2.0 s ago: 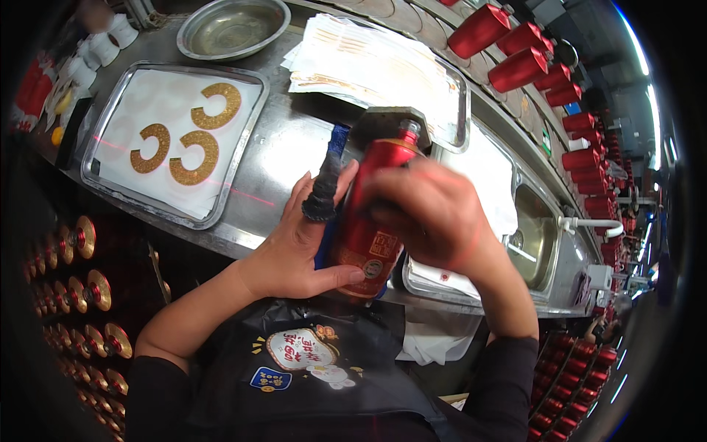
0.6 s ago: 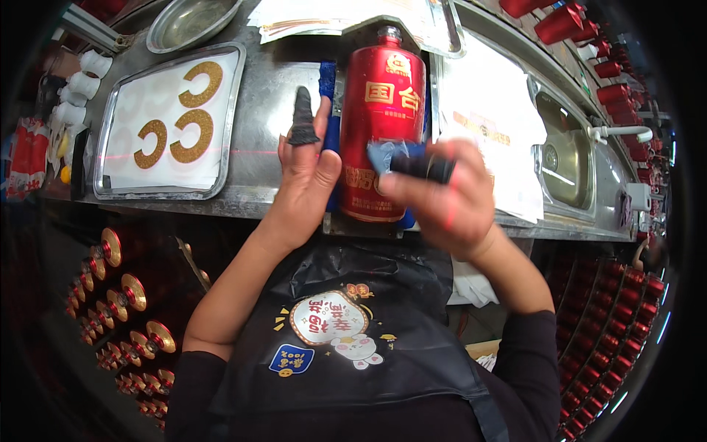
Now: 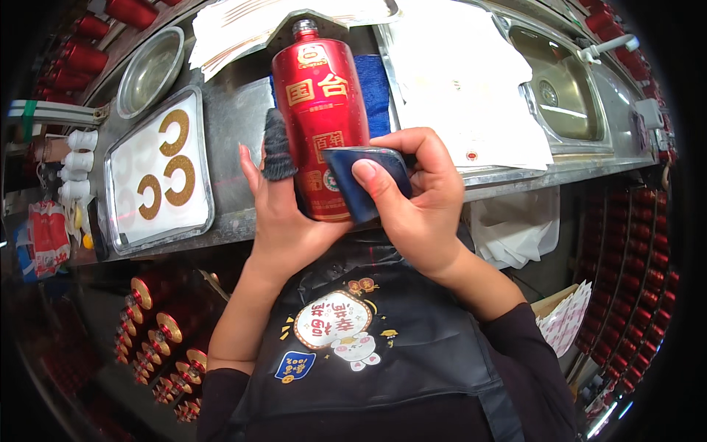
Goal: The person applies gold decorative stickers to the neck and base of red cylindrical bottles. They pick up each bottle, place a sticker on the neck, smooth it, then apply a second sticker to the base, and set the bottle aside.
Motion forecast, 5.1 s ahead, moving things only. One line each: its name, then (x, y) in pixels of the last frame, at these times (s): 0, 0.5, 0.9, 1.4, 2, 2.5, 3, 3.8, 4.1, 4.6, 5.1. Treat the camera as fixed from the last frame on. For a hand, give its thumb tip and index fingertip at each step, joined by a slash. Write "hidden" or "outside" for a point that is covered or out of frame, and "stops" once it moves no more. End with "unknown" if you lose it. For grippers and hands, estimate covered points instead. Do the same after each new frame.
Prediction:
red bottle with gold lettering: (321, 124) (327, 123) (328, 121) (320, 113) (328, 124) (333, 125) (336, 126) (327, 124) (377, 115) (249, 352) (216, 381)
dark blue scraper: (367, 180) (410, 181) (408, 164) (333, 218) (394, 195) (327, 59) (360, 114) (418, 116) (393, 175) (331, 305) (306, 283)
left hand: (358, 227)/(303, 130) (346, 215)/(292, 131) (354, 204)/(294, 129) (356, 182)/(295, 129) (356, 207)/(283, 125) (349, 211)/(294, 135) (367, 215)/(327, 126) (219, 54)/(248, 70) (333, 15)/(333, 33) (175, 325)/(177, 319) (205, 383)/(207, 388)
right hand: (366, 174)/(376, 159) (408, 163)/(416, 158) (404, 145)/(416, 141) (321, 207)/(317, 193) (388, 217)/(374, 207) (319, 73)/(323, 58) (354, 124)/(343, 116) (423, 112)/(418, 92) (397, 204)/(405, 128) (361, 325)/(276, 307) (344, 297)/(245, 265)

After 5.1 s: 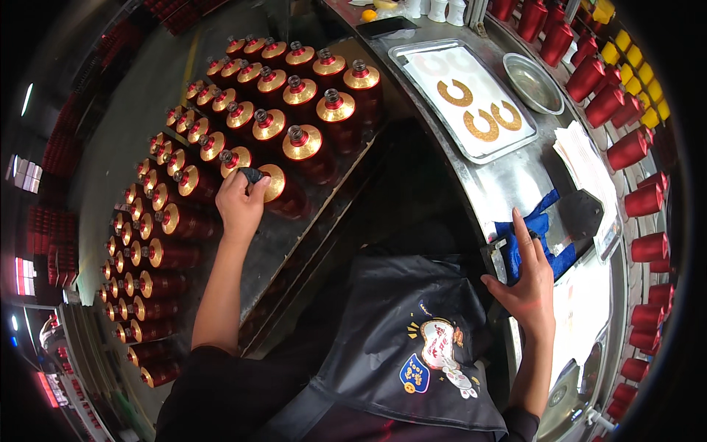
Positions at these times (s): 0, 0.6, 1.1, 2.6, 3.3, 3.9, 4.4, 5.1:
plain red bottle: hidden hidden hidden (566, 147) (577, 175) (562, 180) (573, 177) (573, 175)
dark blue scraper: (510, 254) (505, 265) (530, 309) (567, 223) hidden hidden hidden (574, 229)
gold C-shaped sticker: (507, 115) (507, 115) (507, 115) (507, 115) (507, 115) (485, 97) (435, 53) (491, 80)
left hand: (268, 177)/(257, 180) (263, 177)/(250, 172) (564, 117)/(557, 104) (565, 97)/(563, 99) (541, 194)/(538, 163) (468, 91)/(454, 63) (419, 51)/(408, 35) (484, 67)/(474, 58)
right hand: (492, 282)/(517, 211) (483, 292)/(512, 229) (505, 312)/(545, 284) (547, 223)/(574, 199) (542, 188)/(575, 164) (538, 218)/(562, 171) (535, 215)/(578, 174) (553, 222)/(574, 211)

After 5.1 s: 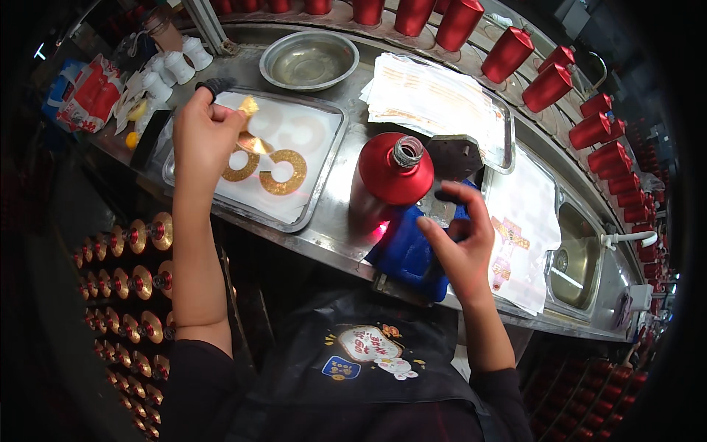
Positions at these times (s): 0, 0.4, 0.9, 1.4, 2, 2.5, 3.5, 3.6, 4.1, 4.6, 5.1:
dark blue scraper: (453, 210) (375, 336) (449, 231) (445, 223) (441, 215) (440, 219) (433, 215) (434, 214) (437, 217) stops
gold C-shaped sticker: (250, 126) (372, 239) (405, 201) (394, 175) (395, 169) (396, 170) (393, 165) stops
left hand: (238, 116)/(220, 119) (354, 226)/(337, 174) (365, 188)/(339, 155) (358, 173)/(341, 127) (375, 169)/(368, 134) (379, 171)/(370, 134) (392, 178)/(371, 132) (395, 182)/(372, 135) (397, 187)/(372, 136) (390, 186)/(371, 137) (375, 166)/(370, 134)
right hand: (417, 226)/(442, 188) (359, 295)/(354, 253) (430, 190)/(437, 168) (418, 179)/(425, 140) (421, 178)/(425, 139) (421, 170)/(425, 134) (412, 170)/(416, 133) (411, 169)/(415, 132) (417, 162)/(418, 128) (412, 178)/(416, 131) (404, 182)/(417, 133)

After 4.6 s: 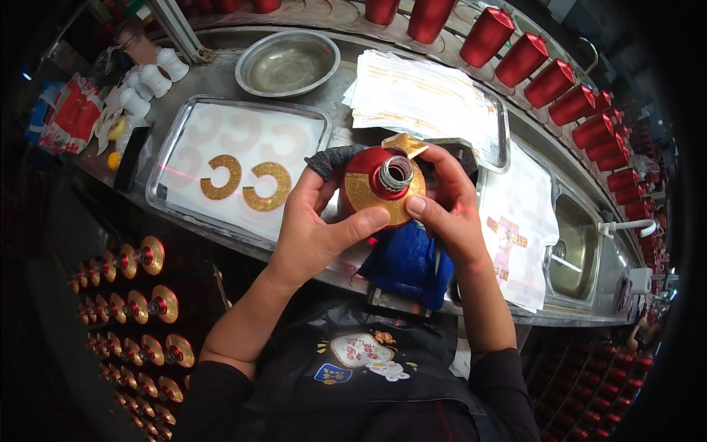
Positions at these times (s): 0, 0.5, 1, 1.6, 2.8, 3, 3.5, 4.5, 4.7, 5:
plain red bottle: (380, 191) (380, 190) (371, 194) (383, 190) (368, 212) stops
dark blue scraper: (437, 243) (432, 245) hidden hidden (426, 230) (426, 237) (427, 244) (413, 262) (410, 258) (410, 257)
gold C-shaped sticker: (384, 200) (386, 200) (390, 192) (396, 193) (370, 204) (365, 207) (364, 208) (362, 216) (360, 215) (356, 216)
left hand: (384, 217)/(360, 158) (367, 196)/(360, 155) (377, 211)/(348, 152) (372, 229)/(366, 192) (386, 252)/(358, 150) (379, 258)/(354, 163) (356, 219)/(355, 160) (358, 240)/(371, 176) (365, 238)/(366, 174) unknown
right hand: (406, 204)/(409, 147) (398, 207)/(410, 148) (407, 204)/(415, 144) (404, 199)/(413, 139) (394, 186)/(390, 166) (394, 192)/(393, 177) (420, 182)/(401, 169) (379, 223)/(388, 195) (380, 219)/(388, 196) (379, 210)/(386, 194)

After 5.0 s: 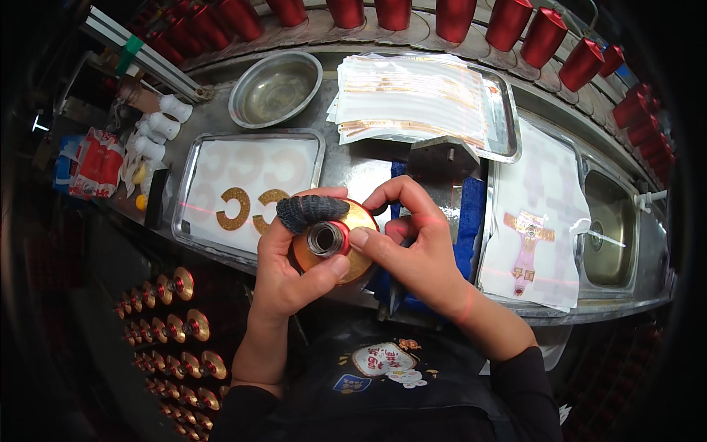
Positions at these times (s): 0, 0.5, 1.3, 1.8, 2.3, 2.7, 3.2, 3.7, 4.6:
plain red bottle: (337, 242) (336, 242) (337, 241) (340, 242) (345, 241) (343, 246) (351, 241) (348, 242) (356, 239)
dark blue scraper: (397, 276) (410, 278) (402, 238) (408, 200) (409, 238) (379, 262) (391, 268) (400, 258) (387, 269)
gold C-shaped sticker: (337, 241) (337, 240) (338, 239) (341, 241) (348, 237) (350, 239) (359, 235) (354, 234) (362, 233)
right hand: (357, 233)/(368, 214) (369, 247)/(371, 214) (390, 243)/(401, 215) (394, 197)/(403, 176) (399, 245)/(386, 231) (379, 288)/(358, 283) (386, 281)/(362, 279) (379, 276)/(377, 277) (376, 286)/(356, 284)

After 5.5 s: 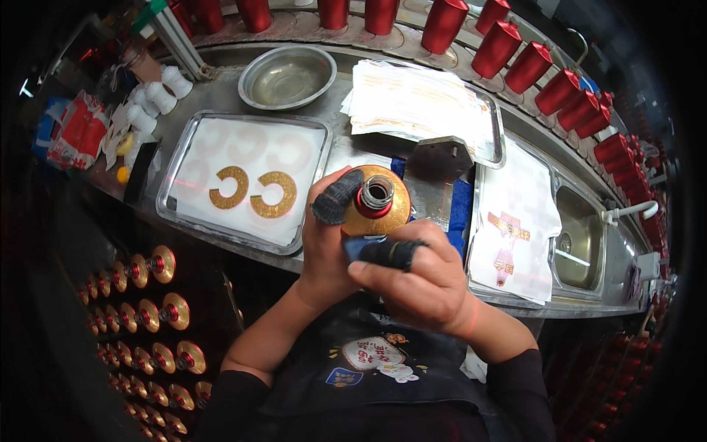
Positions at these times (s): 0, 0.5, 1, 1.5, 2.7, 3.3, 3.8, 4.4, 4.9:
plain red bottle: (371, 208) (363, 214) (357, 217) (354, 216) (363, 210) (370, 201) (371, 199) (440, 240) (430, 231)
dark blue scraper: (381, 252) (418, 244) (409, 163) (414, 184) (427, 191) (405, 220) (381, 265) hidden hidden
gold C-shaped sticker: (373, 204) (363, 211) (356, 214) (353, 213) (366, 205) (377, 190) (373, 188) (447, 178) (442, 172)
left hand: (389, 240)/(353, 181) (391, 246)/(348, 189) (361, 267)/(360, 167) (369, 258)/(351, 179) (376, 252)/(354, 170) (398, 223)/(347, 174) (394, 235)/(359, 173) (471, 214)/(428, 185) (443, 193)/(404, 163)
right hand: (379, 280)/(361, 264) (395, 267)/(399, 248) (392, 165)/(401, 147) (398, 184)/(408, 169) (417, 211)/(414, 200) (398, 243)/(385, 230) (380, 295)/(364, 287) (427, 308)/(470, 244) (429, 305)/(460, 238)

